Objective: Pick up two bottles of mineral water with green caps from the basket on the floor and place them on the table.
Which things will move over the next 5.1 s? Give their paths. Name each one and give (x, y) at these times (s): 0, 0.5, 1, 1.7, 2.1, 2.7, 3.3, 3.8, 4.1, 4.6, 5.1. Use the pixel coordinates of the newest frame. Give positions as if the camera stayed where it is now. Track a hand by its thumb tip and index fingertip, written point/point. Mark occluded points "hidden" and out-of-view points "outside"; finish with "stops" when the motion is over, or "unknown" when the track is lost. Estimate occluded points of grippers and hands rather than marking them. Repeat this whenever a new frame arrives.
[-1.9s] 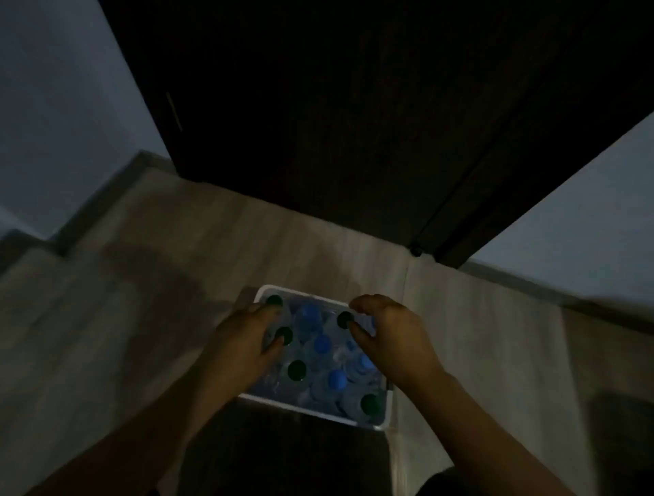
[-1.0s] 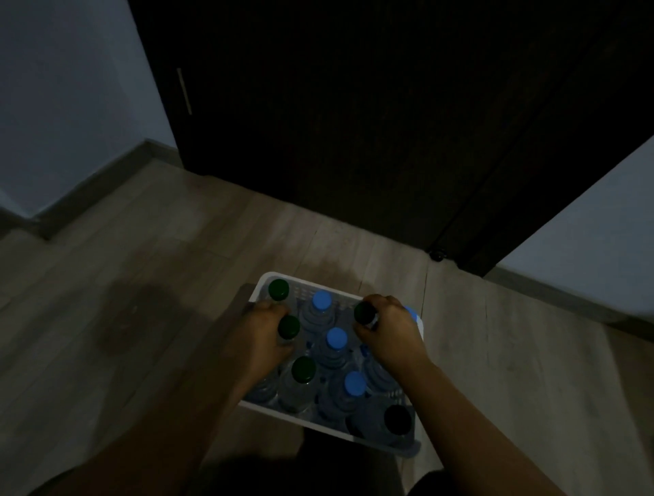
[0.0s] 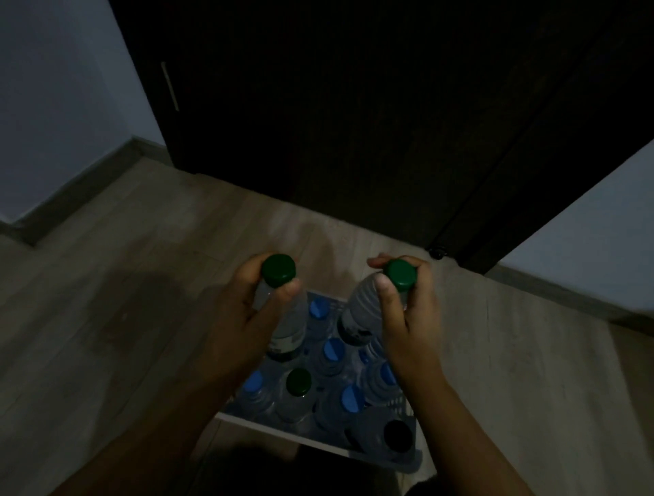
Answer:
green-capped water bottle: (284, 312) (262, 164) hidden hidden hidden hidden hidden hidden hidden hidden hidden
green-capped water bottle: (370, 304) (508, 108) hidden hidden hidden hidden hidden hidden hidden hidden hidden
left hand: (292, 278)/(289, 262) (311, 53)/(298, 137) unknown
right hand: (380, 272)/(381, 260) outside/(497, 82) unknown

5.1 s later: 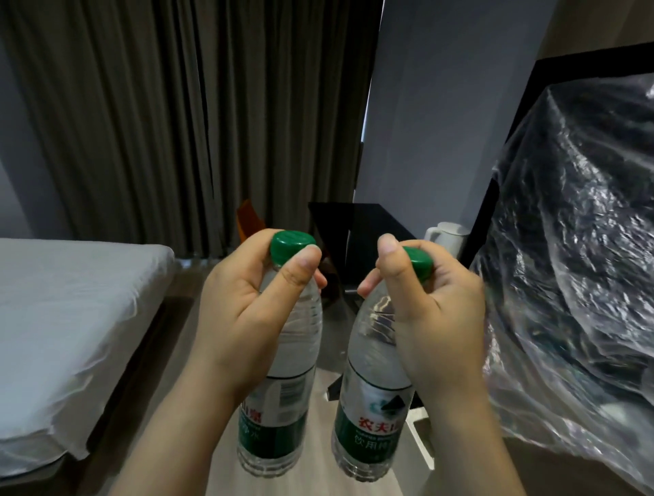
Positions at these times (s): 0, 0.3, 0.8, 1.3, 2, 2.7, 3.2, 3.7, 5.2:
green-capped water bottle: (284, 356) (294, 269) (280, 216) (295, 197) (317, 182) (325, 189) (343, 203) (350, 209) (347, 215)
green-capped water bottle: (378, 366) (357, 254) (312, 202) (316, 184) (332, 171) (334, 180) (352, 191) (356, 198) (353, 204)
left hand: (309, 246)/(320, 265) (309, 177)/(317, 195) (284, 151)/(290, 162) (299, 147)/(302, 157) (321, 145)/(323, 151) (329, 158)/(330, 163) (348, 177)/(348, 180) (353, 186)/(353, 189) (349, 194)/(349, 194)
right hand: (385, 240)/(372, 283) (357, 173)/(350, 204) (313, 152)/(309, 170) (318, 149)/(315, 161) (334, 146)/(333, 155) (339, 165)/(339, 168) (355, 181)/(356, 183) (358, 190)/(359, 190) (354, 197)/(358, 195)

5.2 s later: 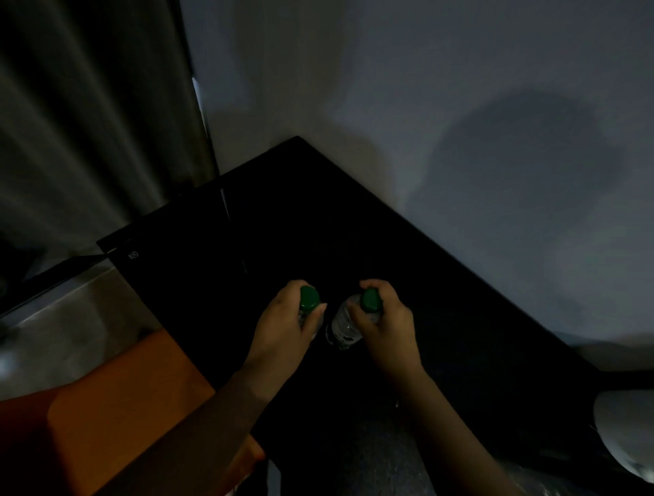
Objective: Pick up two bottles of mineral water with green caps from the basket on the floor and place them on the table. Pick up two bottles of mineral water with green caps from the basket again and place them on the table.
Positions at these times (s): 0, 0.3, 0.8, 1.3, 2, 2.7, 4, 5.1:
left hand: (325, 301)/(315, 286) (324, 303)/(315, 297) (369, 352)/(365, 318) outside unknown
right hand: (350, 306)/(358, 283) (375, 339)/(391, 303) (411, 424)/(424, 403) outside unknown

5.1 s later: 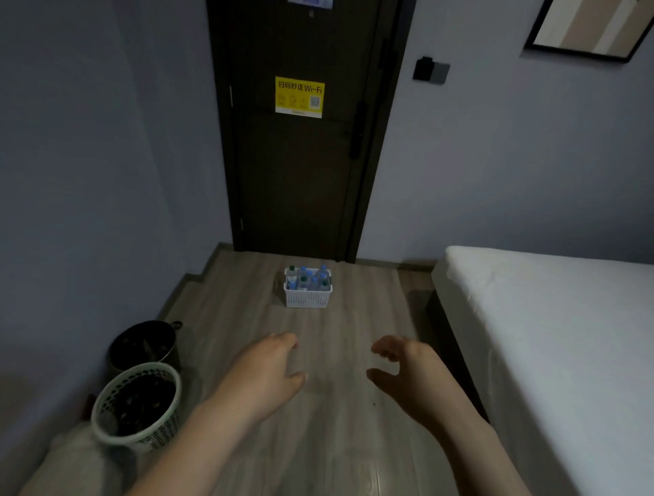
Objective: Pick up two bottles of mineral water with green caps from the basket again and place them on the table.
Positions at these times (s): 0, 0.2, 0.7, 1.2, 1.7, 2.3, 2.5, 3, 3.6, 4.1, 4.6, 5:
green-capped water bottle: (302, 283) (302, 283) (302, 283) (302, 283) (302, 283) (302, 283) (302, 283) (302, 283) (304, 283) (303, 281) (309, 249) (313, 207)
green-capped water bottle: (324, 286) (324, 286) (324, 286) (324, 286) (324, 286) (324, 286) (324, 286) (324, 286) (323, 286) (323, 282) (329, 250) (333, 207)
left hand: (311, 366)/(304, 336) (314, 300)/(307, 283) (338, 221)/(333, 214) (333, 200)/(329, 196) (314, 195)/(311, 195) (313, 223)/(309, 224) (312, 238)/(309, 240) (305, 274)/(302, 272) (307, 280)/(304, 279) (305, 278)/(303, 278) (310, 247)/(309, 245) (315, 206)/(313, 203)
right hand: (365, 370)/(366, 344) (356, 311)/(358, 294) (367, 229)/(367, 220) (360, 206)/(359, 202) (341, 200)/(341, 198) (336, 224)/(336, 223) (333, 240)/(333, 239) (325, 272)/(325, 270) (322, 283)/(323, 281) (322, 280)/(324, 278) (329, 248)/(331, 245) (333, 203)/(335, 200)

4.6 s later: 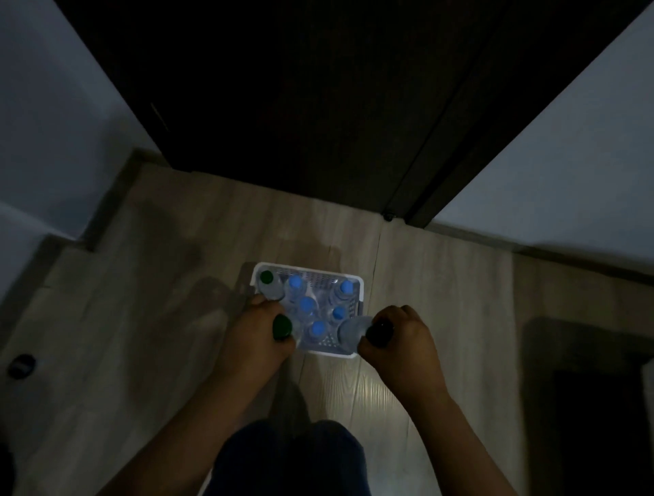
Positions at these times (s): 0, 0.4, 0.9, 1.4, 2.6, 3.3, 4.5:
green-capped water bottle: (286, 327) (245, 319) hidden hidden hidden hidden hidden
green-capped water bottle: (362, 332) (452, 339) hidden hidden hidden hidden hidden
left hand: (290, 329)/(286, 319) (259, 349)/(236, 309) unknown
right hand: (364, 339)/(372, 327) (466, 360)/(494, 295) unknown

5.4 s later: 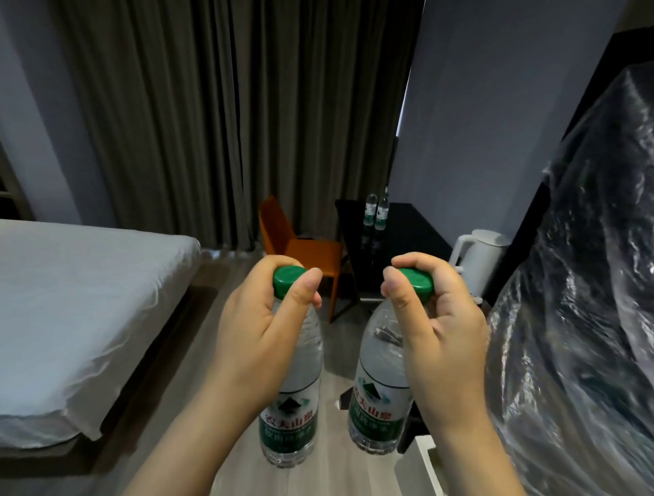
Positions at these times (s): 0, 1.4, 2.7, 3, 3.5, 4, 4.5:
green-capped water bottle: (291, 370) (303, 174) (343, 177) (354, 181) (358, 187) stops
green-capped water bottle: (386, 365) (328, 174) (358, 183) (367, 188) (371, 192) (374, 195) (373, 197)
left hand: (310, 268)/(315, 292) (311, 152)/(313, 160) (353, 171)/(352, 173) (360, 175)/(359, 180) (362, 181)/(363, 187) (364, 187)/(364, 189) (365, 188)/(365, 190)
right hand: (392, 275)/(390, 265) (332, 156)/(334, 155) (363, 177)/(365, 176) (370, 184)/(372, 183) (375, 192)/(377, 187) (376, 195)/(379, 191) (375, 199)/(377, 193)

